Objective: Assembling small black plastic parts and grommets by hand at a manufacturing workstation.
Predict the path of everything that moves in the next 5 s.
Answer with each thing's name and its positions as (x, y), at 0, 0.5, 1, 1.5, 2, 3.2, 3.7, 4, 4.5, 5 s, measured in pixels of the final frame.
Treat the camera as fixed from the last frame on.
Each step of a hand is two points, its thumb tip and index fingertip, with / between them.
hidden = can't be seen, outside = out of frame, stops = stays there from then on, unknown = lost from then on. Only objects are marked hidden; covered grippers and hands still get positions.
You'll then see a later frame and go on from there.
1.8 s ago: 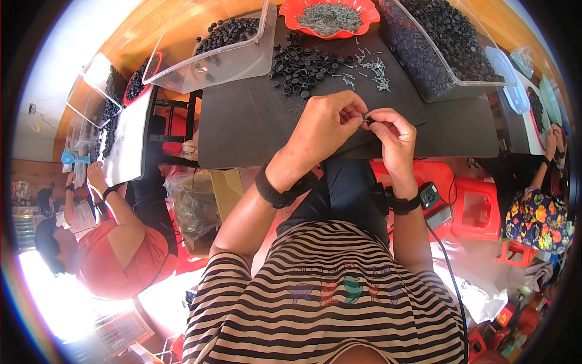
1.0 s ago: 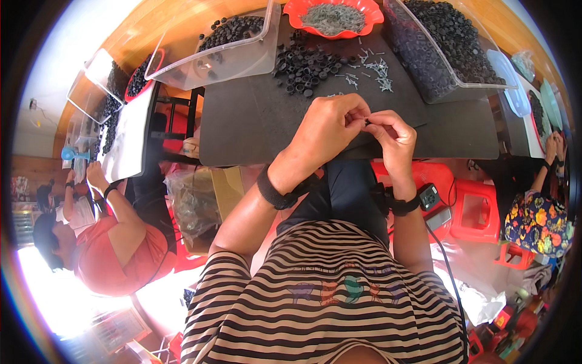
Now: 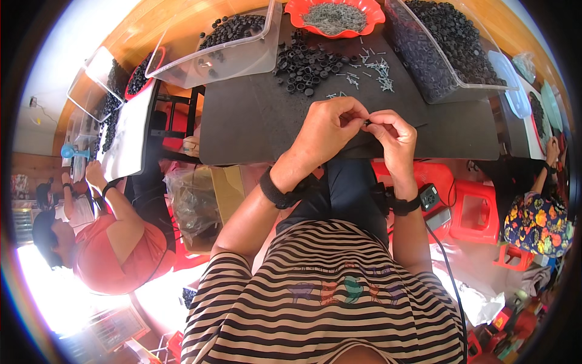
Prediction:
small black plastic insert: (367, 123) (371, 122) (371, 123) (370, 121) (371, 123) (372, 117) (371, 116) (365, 120) (357, 120) (353, 119)
round black plastic cap: hidden hidden hidden hidden hidden (304, 107) (357, 123) (349, 117) stops
left hand: (360, 121)/(362, 116) (363, 119)/(365, 115) (363, 120)/(365, 117) (357, 118)/(359, 113) (364, 123)/(365, 120) (298, 110)/(301, 103) (352, 125)/(355, 116) (340, 119)/(346, 109) stops
right hand: (369, 125)/(369, 119) (372, 126)/(373, 119) (372, 126)/(373, 121) (373, 124)/(375, 117) (372, 125)/(374, 119) (372, 123)/(375, 118) (372, 123)/(374, 115) (366, 125)/(369, 117) (357, 123)/(362, 116) (355, 124)/(358, 117)

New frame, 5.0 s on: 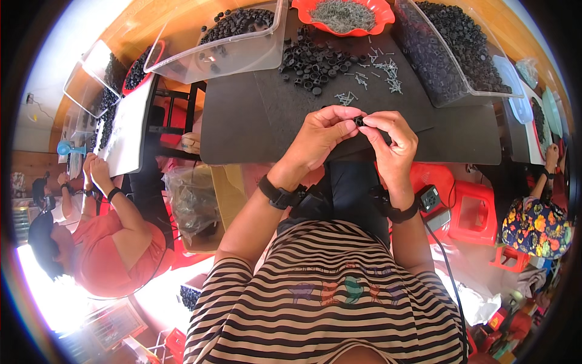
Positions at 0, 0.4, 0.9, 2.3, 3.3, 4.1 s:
round black plastic cap: (358, 121) (362, 125) (365, 129) stops
left hand: (349, 122)/(356, 111) (352, 126)/(360, 116) (359, 130)/(363, 122) (355, 131)/(363, 124) (356, 132)/(361, 126) (355, 128)/(360, 122)
right hand: (364, 126)/(368, 119) (363, 133)/(366, 124) (359, 138)/(370, 124) (363, 141)/(372, 135) stops

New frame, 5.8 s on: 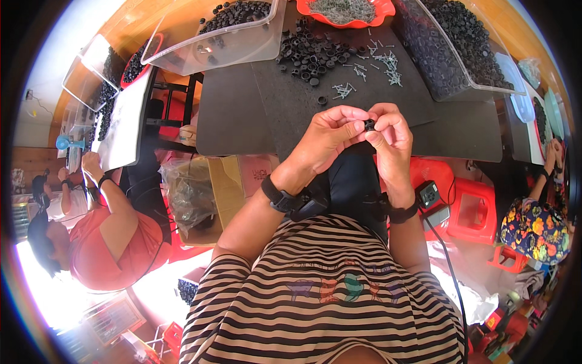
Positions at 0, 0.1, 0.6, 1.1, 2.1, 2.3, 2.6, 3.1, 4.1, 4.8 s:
round black plastic cap: (369, 125) (369, 125) (368, 128) (367, 126) (367, 132) (367, 131) (366, 129) (252, 3) hidden hidden
left hand: (356, 121)/(365, 114) (357, 122)/(365, 115) (358, 127)/(365, 118) (359, 124)/(364, 117) (358, 130)/(367, 121) (359, 131)/(368, 123) (358, 129)/(368, 121) (249, 11)/outside (297, 69)/(302, 61) (303, 70)/(305, 62)
right hand: (365, 133)/(377, 129) (364, 135)/(376, 129) (364, 136)/(373, 123) (360, 136)/(371, 123) (362, 137)/(373, 129) (363, 135)/(374, 129) (360, 134)/(372, 126) (374, 123)/(382, 107) (370, 121)/(371, 117) (366, 119)/(368, 112)

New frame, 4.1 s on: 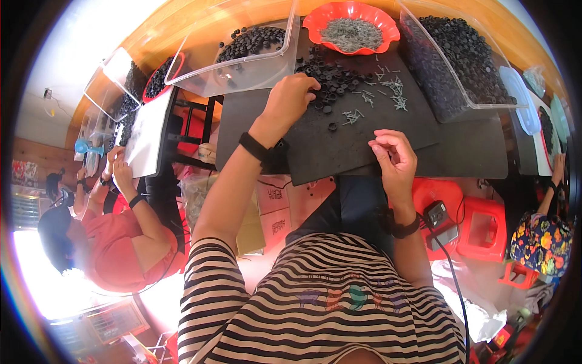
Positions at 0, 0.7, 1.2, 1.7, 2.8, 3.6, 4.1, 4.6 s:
round black plastic cap: (332, 126) (332, 126) hidden hidden hidden hidden hidden (344, 130)
left hand: (310, 95)/(314, 88) (315, 96)/(317, 88) (377, 134)/(380, 128) (346, 110)/(345, 106) (371, 131)/(374, 127) (370, 144)/(373, 139) (341, 130)/(342, 117) (341, 133)/(343, 121)
right hand: (376, 145)/(377, 141) (373, 143)/(375, 136) (378, 146)/(382, 135) (386, 139)/(388, 129) (379, 146)/(387, 133) (372, 149)/(379, 141) stops

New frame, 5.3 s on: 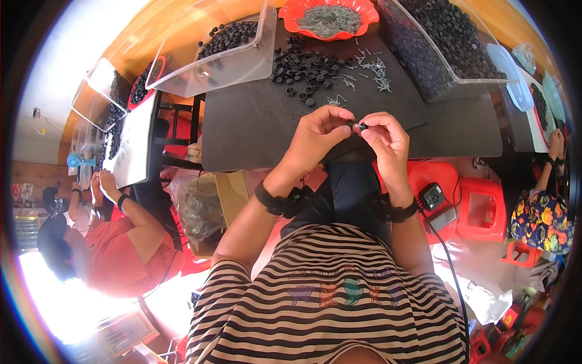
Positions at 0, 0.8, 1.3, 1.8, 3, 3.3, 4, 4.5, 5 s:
small black plastic insert: (363, 126) (353, 125) (350, 125) hidden hidden hidden hidden hidden hidden
round black plastic cap: (351, 125) (346, 122) (347, 125) (352, 131) (355, 136) (357, 139) (359, 147) stops
left hand: (346, 129)/(349, 116) (336, 123)/(345, 112) (338, 126)/(346, 116) (341, 131)/(350, 122) (349, 135)/(357, 130) (350, 137)/(358, 132) (354, 146)/(360, 142) (356, 148)/(361, 144) (354, 144)/(361, 139)
right hand: (364, 131)/(365, 124) (355, 128)/(358, 120) (353, 129)/(357, 122) (353, 138)/(362, 132) (353, 145)/(363, 138) (356, 146)/(363, 138) (357, 152)/(365, 144) (354, 153)/(366, 146) (353, 155)/(366, 144)

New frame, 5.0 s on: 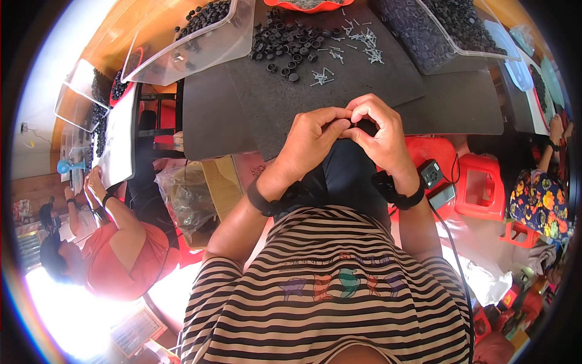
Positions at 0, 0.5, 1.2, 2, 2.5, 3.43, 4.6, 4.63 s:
left hand: (344, 121)/(352, 114) (340, 122)/(351, 119) (337, 119)/(349, 114) (337, 115)/(341, 93) (334, 114)/(340, 94) (294, 93)/(305, 82) (294, 91)/(296, 62) (293, 93)/(295, 65)
right hand: (344, 132)/(358, 120) (348, 130)/(358, 122) (343, 125)/(356, 118) (339, 124)/(343, 106) (340, 123)/(344, 109) (325, 135)/(329, 105) (344, 107)/(345, 102) (344, 108)/(345, 102)

